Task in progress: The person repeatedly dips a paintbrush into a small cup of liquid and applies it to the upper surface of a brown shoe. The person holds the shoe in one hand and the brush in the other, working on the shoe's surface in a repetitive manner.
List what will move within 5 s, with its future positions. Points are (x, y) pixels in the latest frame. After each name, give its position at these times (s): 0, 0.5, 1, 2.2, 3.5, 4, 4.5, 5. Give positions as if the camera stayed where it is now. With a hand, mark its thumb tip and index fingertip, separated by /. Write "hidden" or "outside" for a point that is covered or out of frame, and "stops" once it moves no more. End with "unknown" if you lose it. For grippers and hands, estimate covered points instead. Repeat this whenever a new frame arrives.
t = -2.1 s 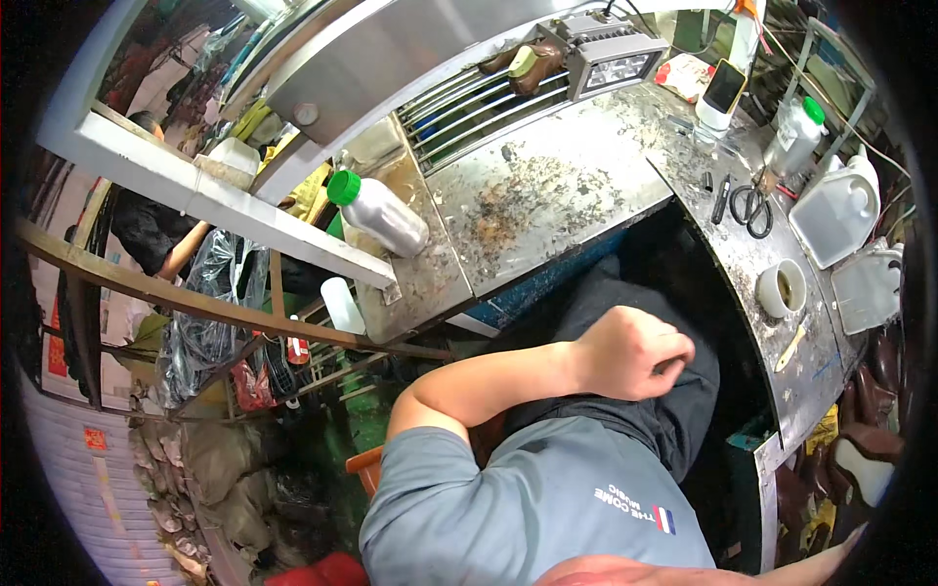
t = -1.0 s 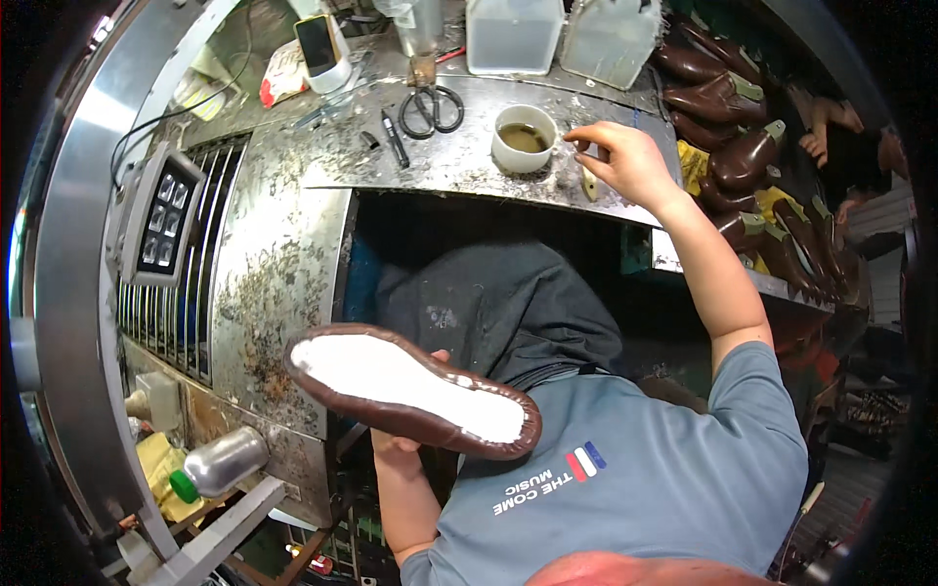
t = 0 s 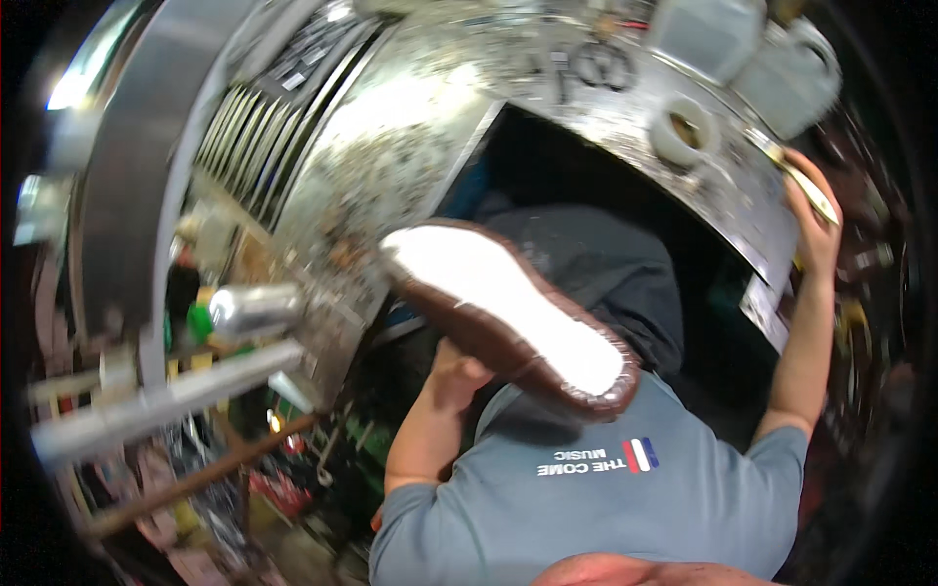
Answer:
paintbrush with cream handle: (793, 174) (717, 122) (735, 128) (723, 128) (758, 147) (692, 233) (681, 226) (698, 307)
brown leather shoe: (509, 318) (500, 321) (493, 305) (490, 300) (497, 310) (513, 295) (516, 291) (492, 291)
left hand: (470, 372)/(502, 282) (457, 378)/(490, 279) (499, 361)/(500, 272) (476, 363)/(490, 269) (454, 309)/(476, 292) (464, 323)/(504, 311) (472, 325)/(502, 305) (451, 250)/(448, 208)
right hand: (790, 182)/(787, 157) (701, 125)/(702, 116) (731, 124)/(727, 118) (726, 132)/(723, 119) (735, 145)/(734, 130) (672, 246)/(664, 213) (655, 238)/(644, 214) (679, 321)/(678, 293)

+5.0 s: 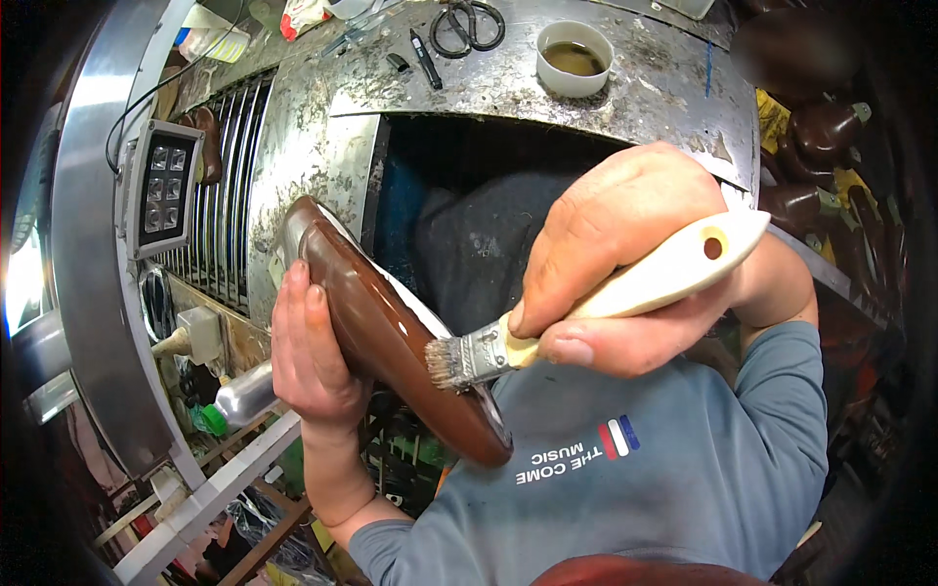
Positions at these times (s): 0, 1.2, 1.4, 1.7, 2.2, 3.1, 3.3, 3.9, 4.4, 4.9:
paintbrush with cream handle: (586, 308) (485, 270) (479, 262) (478, 256) (514, 300) (601, 42) (613, 47) (530, 234) (582, 297) (602, 312)
brown leather shoe: (393, 334) (357, 350) (357, 359) (363, 367) (371, 351) (416, 329) (409, 325) (417, 320) (416, 324) (424, 334)
left hand: (348, 307)/(312, 284) (463, 411)/(432, 327) (448, 418)/(427, 332) (408, 416)/(414, 322) (361, 392)/(384, 305) (338, 347)/(371, 298) (337, 344)/(371, 293) (337, 347)/(376, 297) (318, 338)/(371, 286) (394, 304)/(444, 266)
right hand: (548, 343)/(531, 315) (411, 310)/(376, 287) (417, 292)/(387, 274) (429, 290)/(409, 272) (476, 337)/(472, 329) (587, 45)/(589, 32) (597, 43)/(597, 31) (485, 280)/(477, 253) (522, 333)/(533, 322) (512, 373)/(515, 354)

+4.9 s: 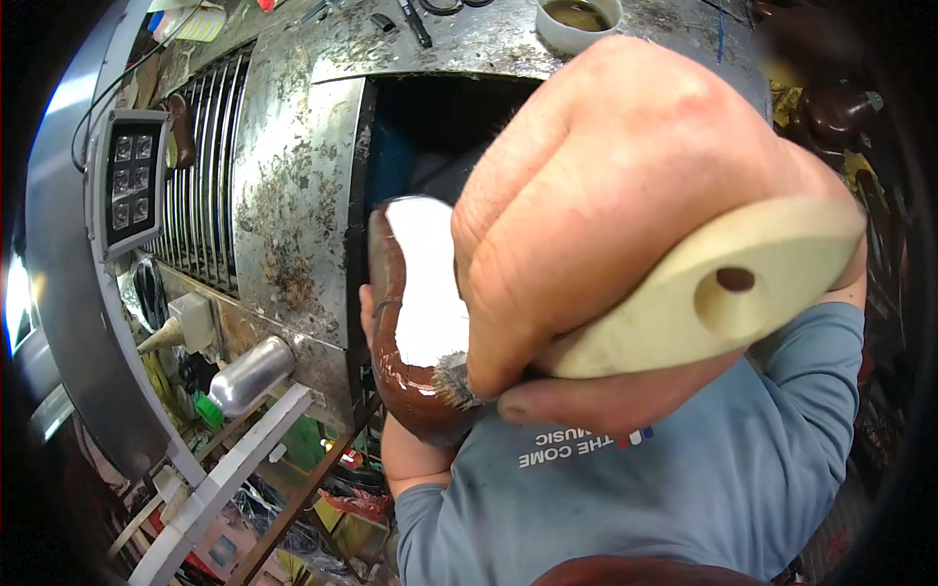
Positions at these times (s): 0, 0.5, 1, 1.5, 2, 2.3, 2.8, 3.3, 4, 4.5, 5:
paintbrush with cream handle: (645, 315) (448, 256) (485, 213) (602, 90) (641, 95) (636, 69) (631, 68) (758, 124) (855, 178) hidden (700, 14)
brown leather shoe: (418, 319) (404, 396) (430, 359) (334, 273) (202, 176) (201, 148) (205, 133) (199, 123) stops
brown leather shoe: (817, 178) (817, 178) (817, 178) (817, 178) (817, 178) (817, 178) (817, 178) (817, 178) (813, 185) (881, 254) (470, 247)
left hand: (385, 282)/(437, 239) (479, 281)/(543, 258) (482, 265)/(562, 255) (292, 284)/(311, 252) (194, 166)/(183, 182) (198, 134)/(172, 151) (201, 154)/(183, 161) (289, 176)/(285, 168) (571, 186)/(573, 164) (656, 266)/(644, 136) (469, 333)/(472, 222)
right hand: (529, 394)/(533, 371) (429, 360)/(417, 340) (489, 337)/(459, 308) (624, 119)/(584, 80) (660, 110)/(641, 87) (649, 74)/(645, 70) (649, 69)/(644, 61) (737, 130)/(737, 97) (835, 169)/(852, 169) unknown

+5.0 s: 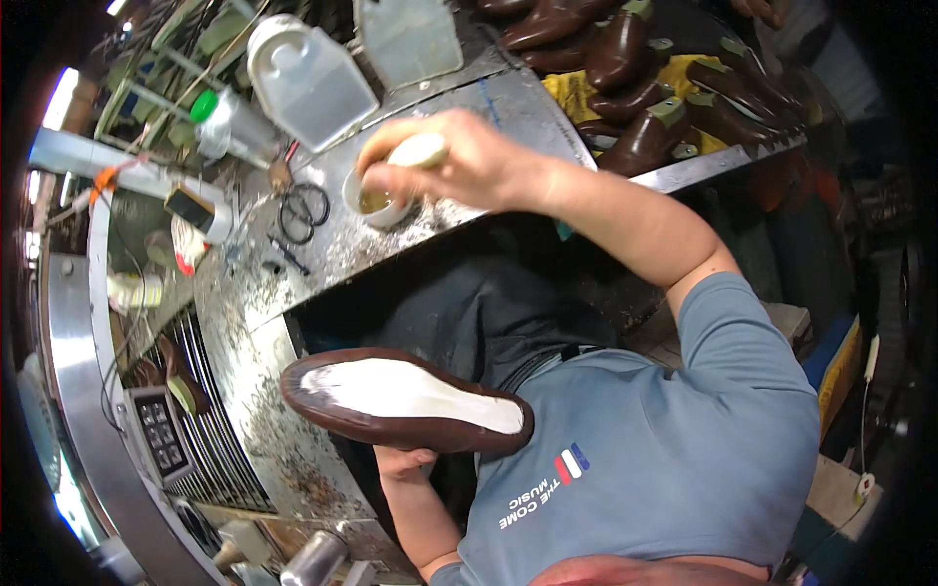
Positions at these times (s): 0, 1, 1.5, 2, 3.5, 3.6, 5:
paintbrush with cream handle: (407, 158) (392, 151) (403, 166) (395, 314) (414, 383) (412, 382) (383, 358)
brown leather shoe: (406, 401) (334, 398) (318, 451) (347, 437) (336, 436) (337, 437) (330, 430)
left hand: (432, 460)/(396, 385) (301, 444)/(315, 394) (342, 442)/(315, 405) (371, 492)/(349, 467) (321, 427)/(267, 415) (323, 427)/(269, 413) (337, 464)/(357, 411)
right hand: (372, 190)/(366, 172) (379, 169)/(375, 155) (396, 179)/(389, 165) (395, 343)/(370, 322) (407, 424)/(375, 401) (405, 424)/(373, 401) (366, 389)/(353, 382)

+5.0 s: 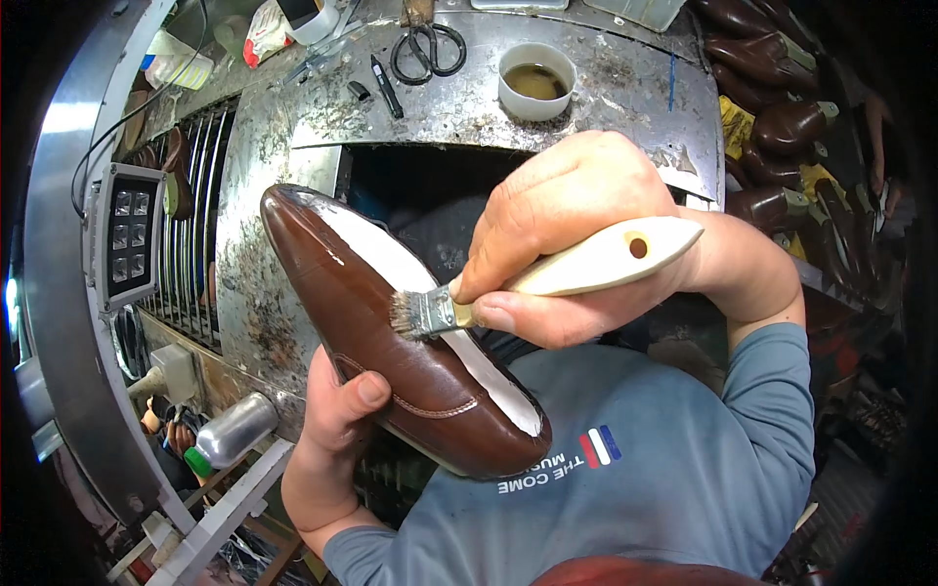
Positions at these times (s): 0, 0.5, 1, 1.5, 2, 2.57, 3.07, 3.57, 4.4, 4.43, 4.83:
paintbrush with cream handle: (542, 275) (587, 303) (560, 69) (564, 82) (540, 282) (632, 355) (573, 298) (434, 279) (582, 155) (588, 155) (639, 156)
brown leather shoe: (403, 334) (399, 333) (406, 333) (398, 327) (402, 329) (423, 344) (407, 405) (436, 392) (318, 307) (303, 300) (187, 226)
left hand: (376, 376)/(403, 302) (336, 356)/(373, 302) (320, 348)/(361, 300) (309, 338)/(353, 290) (325, 335)/(367, 292) (346, 306)/(401, 263) (433, 293)/(499, 265) (474, 315)/(542, 303) (280, 320)/(298, 283) (275, 311)/(287, 283) (186, 219)/(166, 235)
right hand: (490, 301)/(482, 285) (550, 319)/(541, 303) (549, 74)/(551, 60) (539, 106)/(531, 83) (491, 327)/(494, 307) (553, 402)/(549, 385) (479, 361)/(462, 341) (412, 353)/(391, 336) (610, 176)/(572, 145) (617, 175)/(582, 145) (671, 157)/(644, 136)

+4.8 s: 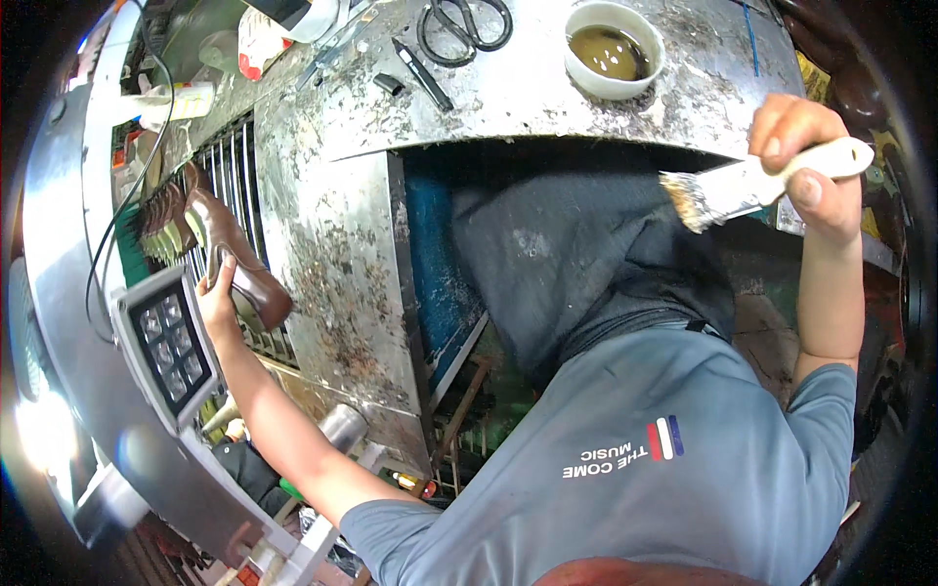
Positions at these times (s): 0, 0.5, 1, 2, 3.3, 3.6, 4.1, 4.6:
paintbrush with cream handle: (762, 182) (759, 158) (854, 155) hidden (676, 22) (683, 36) (697, 330) (678, 361)
brown leather shoe: (234, 259) (237, 200) (227, 211) (221, 228) stops
brown leather shoe: hidden hidden hidden (876, 240) (466, 330) (445, 382) (501, 404) (497, 405)
left hand: (231, 257)/(215, 271) (238, 190)/(209, 206) (235, 227)/(209, 232) (608, 324)/(587, 237) (481, 406)/(447, 325) (508, 376)/(453, 319) (481, 453)/(487, 468) (493, 473)/(505, 482)
right hand: (801, 196)/(764, 150) (778, 169)/(754, 141) (833, 143)/(839, 117) unknown

